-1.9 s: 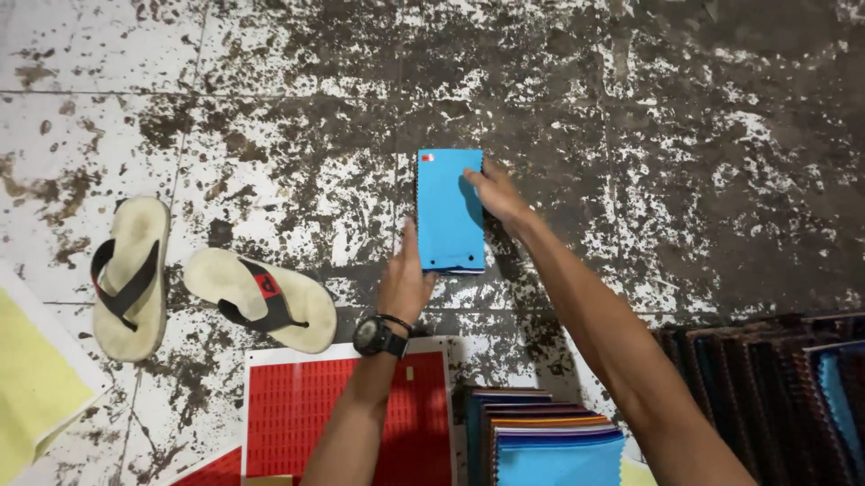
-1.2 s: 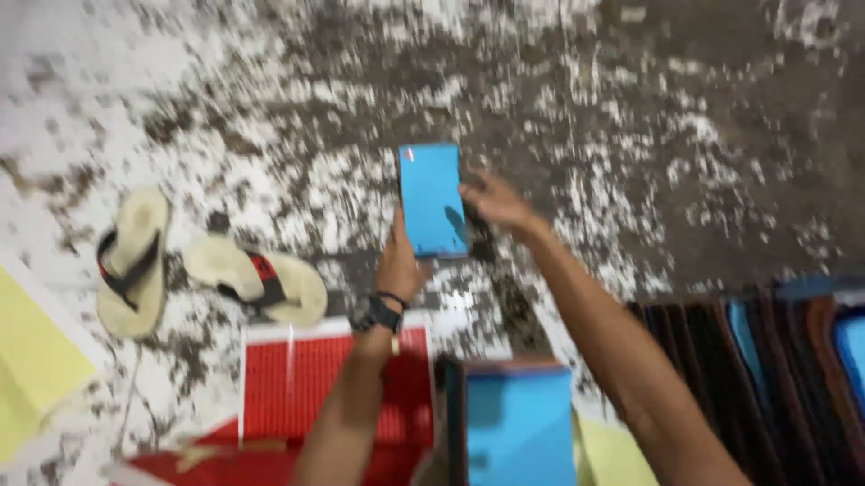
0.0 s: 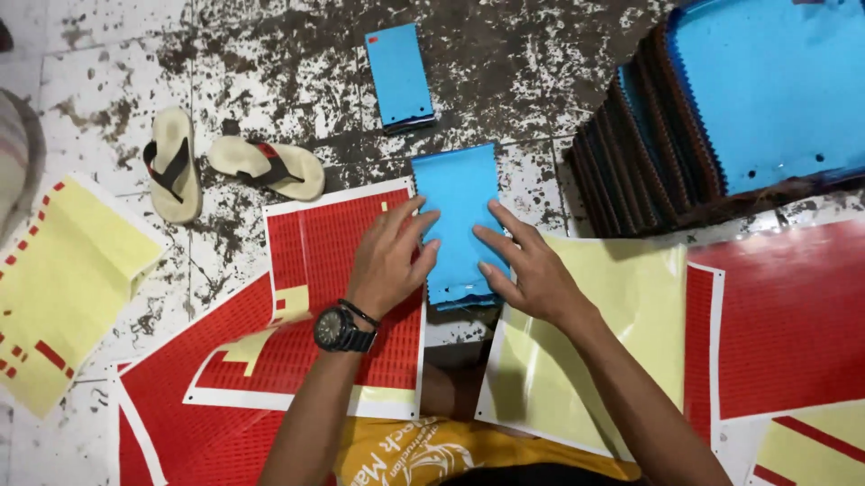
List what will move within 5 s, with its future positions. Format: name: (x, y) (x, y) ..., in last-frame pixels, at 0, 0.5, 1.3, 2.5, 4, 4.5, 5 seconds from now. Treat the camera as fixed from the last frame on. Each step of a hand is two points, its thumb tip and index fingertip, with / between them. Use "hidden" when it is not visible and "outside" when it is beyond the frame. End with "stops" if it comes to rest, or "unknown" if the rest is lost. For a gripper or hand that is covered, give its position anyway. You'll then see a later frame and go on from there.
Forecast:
yellow backing sheet with a strip of red stickers: (597, 344) (597, 344) (544, 318) (536, 308) (550, 307) (551, 311) (555, 311)
left hand: (437, 240)/(436, 212) (500, 268)/(507, 249) (602, 391)/(584, 343) (627, 423)/(655, 427) (668, 435)/(668, 400) (644, 420)/(661, 374) (650, 412)/(689, 385)
right hand: (482, 262)/(471, 228) (573, 290)/(585, 255) (696, 414)/(688, 391) (627, 430)/(640, 432) (644, 431)/(662, 425) (655, 431)/(664, 427) (644, 418)/(649, 417)

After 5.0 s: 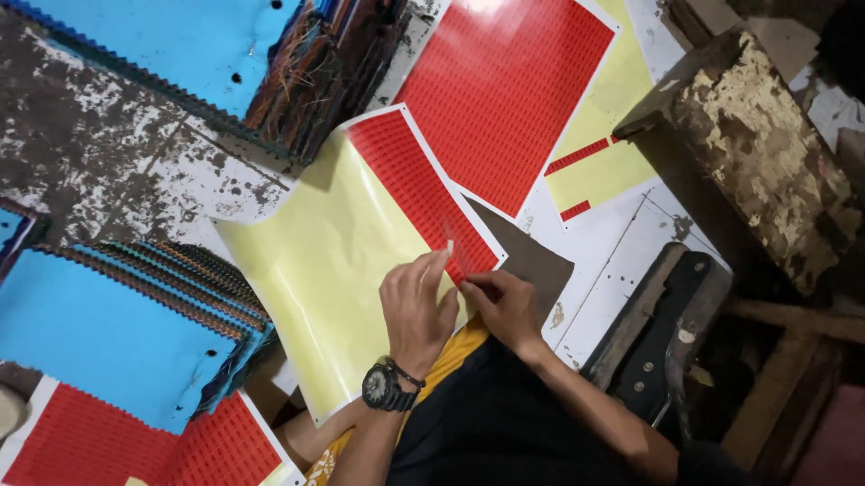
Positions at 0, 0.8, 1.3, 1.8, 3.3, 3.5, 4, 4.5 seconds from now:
yellow backing sheet with a strip of red stickers: (358, 254) (359, 259) (360, 258) (358, 258) (360, 274) stops
small red sticker: hidden hidden hidden hidden (243, 274) (107, 347) (18, 382) (14, 369)
small red sticker: hidden hidden hidden hidden (218, 269) (65, 341) outside outside
small red sticker: hidden hidden hidden hidden (253, 360) (145, 418) (68, 438) (59, 429)
left hand: (455, 283)/(448, 249) (447, 284)/(426, 257) (450, 273)/(450, 249) (440, 272)/(416, 249) (200, 299)/(224, 280) (59, 374)/(99, 348) outside/(15, 384) outside/(6, 373)
right hand: (460, 286)/(465, 278) (462, 282)/(473, 271) (461, 283)/(468, 278) (459, 273)/(470, 262) (274, 262)/(261, 251) (128, 324)/(116, 324) (33, 359)/(26, 366) (37, 347)/(25, 354)

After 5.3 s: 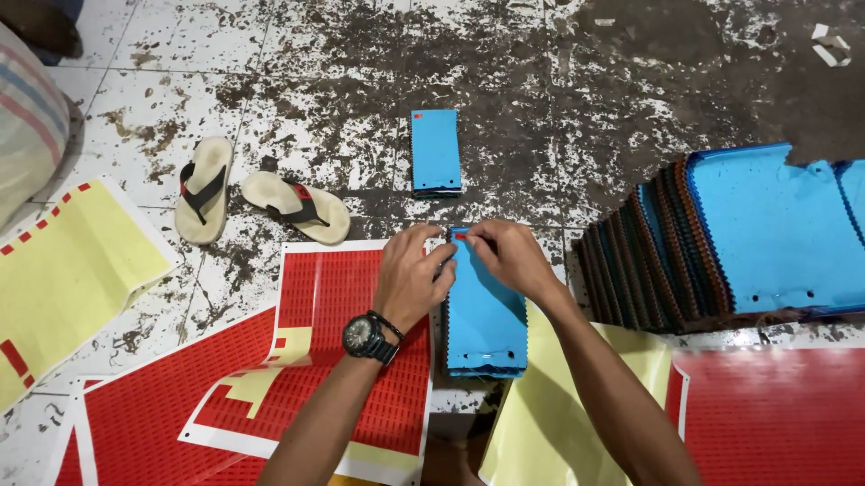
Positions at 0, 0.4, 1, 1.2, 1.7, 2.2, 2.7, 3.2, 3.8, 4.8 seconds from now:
small red sticker: hidden hidden hidden hidden hidden hidden hidden hidden (436, 229) (463, 234)
left hand: (449, 261)/(451, 250) (445, 263)/(459, 242) (451, 258)/(452, 243) (448, 256)/(448, 234) (447, 258)/(448, 234) (450, 256)/(449, 248) (448, 257)/(453, 243) (442, 263)/(458, 236) (421, 235)/(424, 213) (429, 245)/(441, 232)
right hand: (471, 240)/(467, 239) (468, 248)/(468, 241) (480, 237)/(478, 226) (472, 234)/(472, 231) (463, 234)/(463, 232) (467, 231)/(471, 231) (467, 231)/(469, 233) (485, 229)/(485, 222) (482, 233)/(485, 225) (470, 245)/(466, 242)

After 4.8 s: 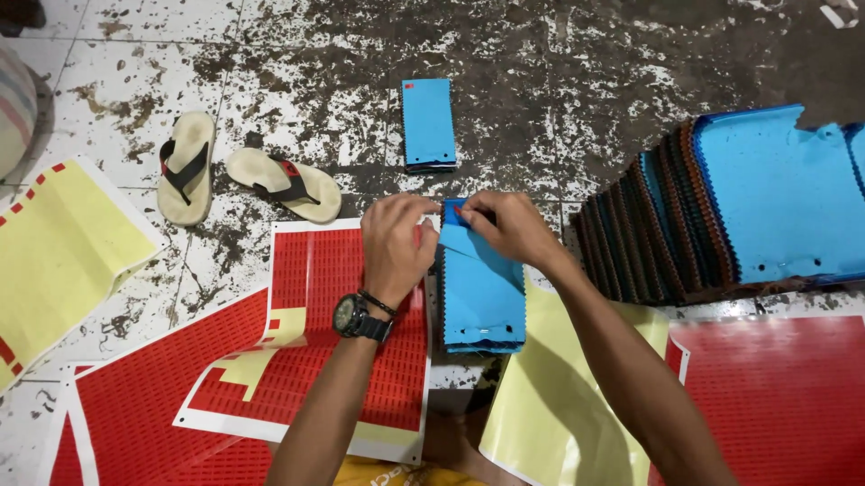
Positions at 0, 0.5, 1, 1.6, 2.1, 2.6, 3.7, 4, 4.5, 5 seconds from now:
small red sticker: hidden hidden hidden (436, 213) (456, 219) (456, 206) hidden hidden hidden hidden
small red sticker: hidden hidden hidden hidden hidden hidden (446, 222) (462, 225) (461, 224) (456, 205)
left hand: (424, 222)/(437, 208) (431, 234)/(447, 218) (433, 225)/(456, 209) (409, 220)/(422, 178) (429, 225)/(451, 185) (426, 226)/(446, 212) (419, 213)/(426, 182) (438, 213)/(451, 183) (463, 233)/(460, 217) (449, 222)/(438, 222)
right hand: (467, 222)/(462, 219) (472, 217)/(470, 217) (480, 207)/(479, 189) (474, 256)/(474, 235) (472, 230)/(469, 231) (473, 220)/(468, 218) (477, 251)/(471, 239) (477, 239)/(472, 234) (473, 229)/(472, 230) (468, 214)/(466, 215)

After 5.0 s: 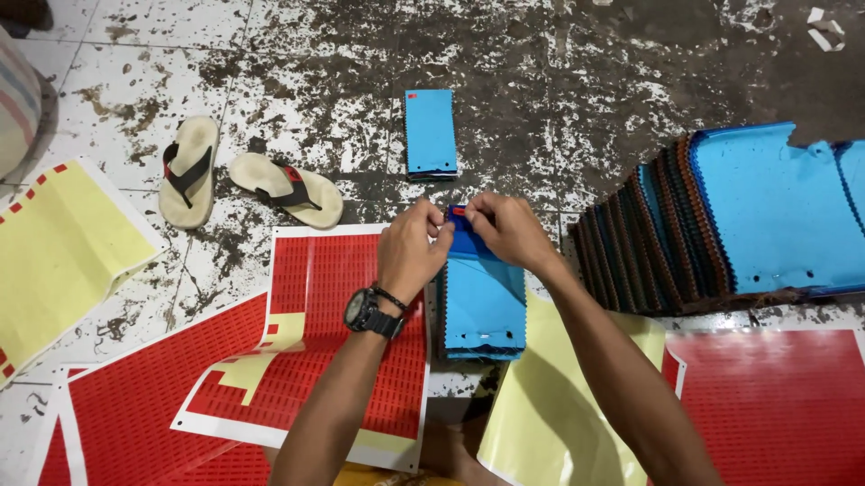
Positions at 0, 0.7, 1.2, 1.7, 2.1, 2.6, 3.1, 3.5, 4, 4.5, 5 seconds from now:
small red sticker: hidden hidden hidden (429, 233) (463, 236) (462, 217) (458, 214) (462, 214) hidden hidden hidden
small red sticker: hidden hidden hidden hidden hidden hidden hidden hidden hidden (464, 238) (460, 214)
left hand: (451, 228)/(440, 227) (436, 227)/(455, 220) (429, 219)/(443, 201) (433, 201)/(441, 190) (472, 193)/(472, 190) (438, 216)/(439, 208) (437, 227)/(454, 217) (440, 227)/(456, 221) (428, 197)/(436, 183) (468, 184)/(474, 183) (431, 226)/(433, 217)
right hand: (470, 220)/(468, 221) (468, 225)/(468, 224) (488, 208)/(488, 214) (490, 244)/(491, 247) (471, 245)/(467, 246) (472, 228)/(470, 229) (470, 225)/(464, 225) (486, 216)/(487, 195) (489, 262)/(486, 255) (470, 243)/(465, 240) (472, 219)/(465, 218)

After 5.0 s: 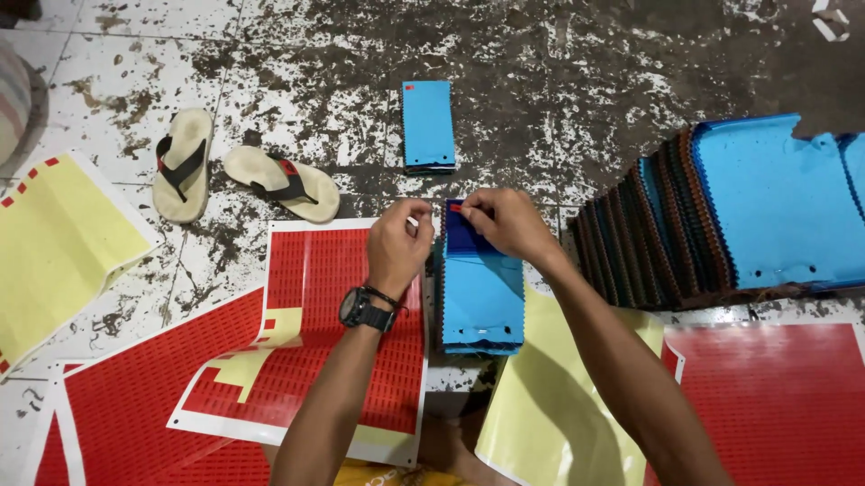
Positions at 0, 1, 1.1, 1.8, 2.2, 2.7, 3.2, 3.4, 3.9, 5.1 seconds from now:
left hand: (427, 220)/(429, 211) (426, 220)/(444, 205) (426, 218)/(443, 201) (434, 216)/(449, 222) (436, 217)/(456, 221) (446, 230)/(458, 220) (447, 236)/(460, 214) (528, 295)/(544, 289) (630, 483)/(652, 467) (607, 469)/(649, 469)
right hand: (469, 213)/(462, 212) (484, 206)/(487, 210) (486, 203)/(491, 212) (468, 237)/(469, 204) (494, 271)/(485, 259) (487, 356)/(479, 348) (484, 378)/(484, 363) (594, 377)/(600, 363) (635, 482)/(639, 479) (621, 469)/(631, 476)

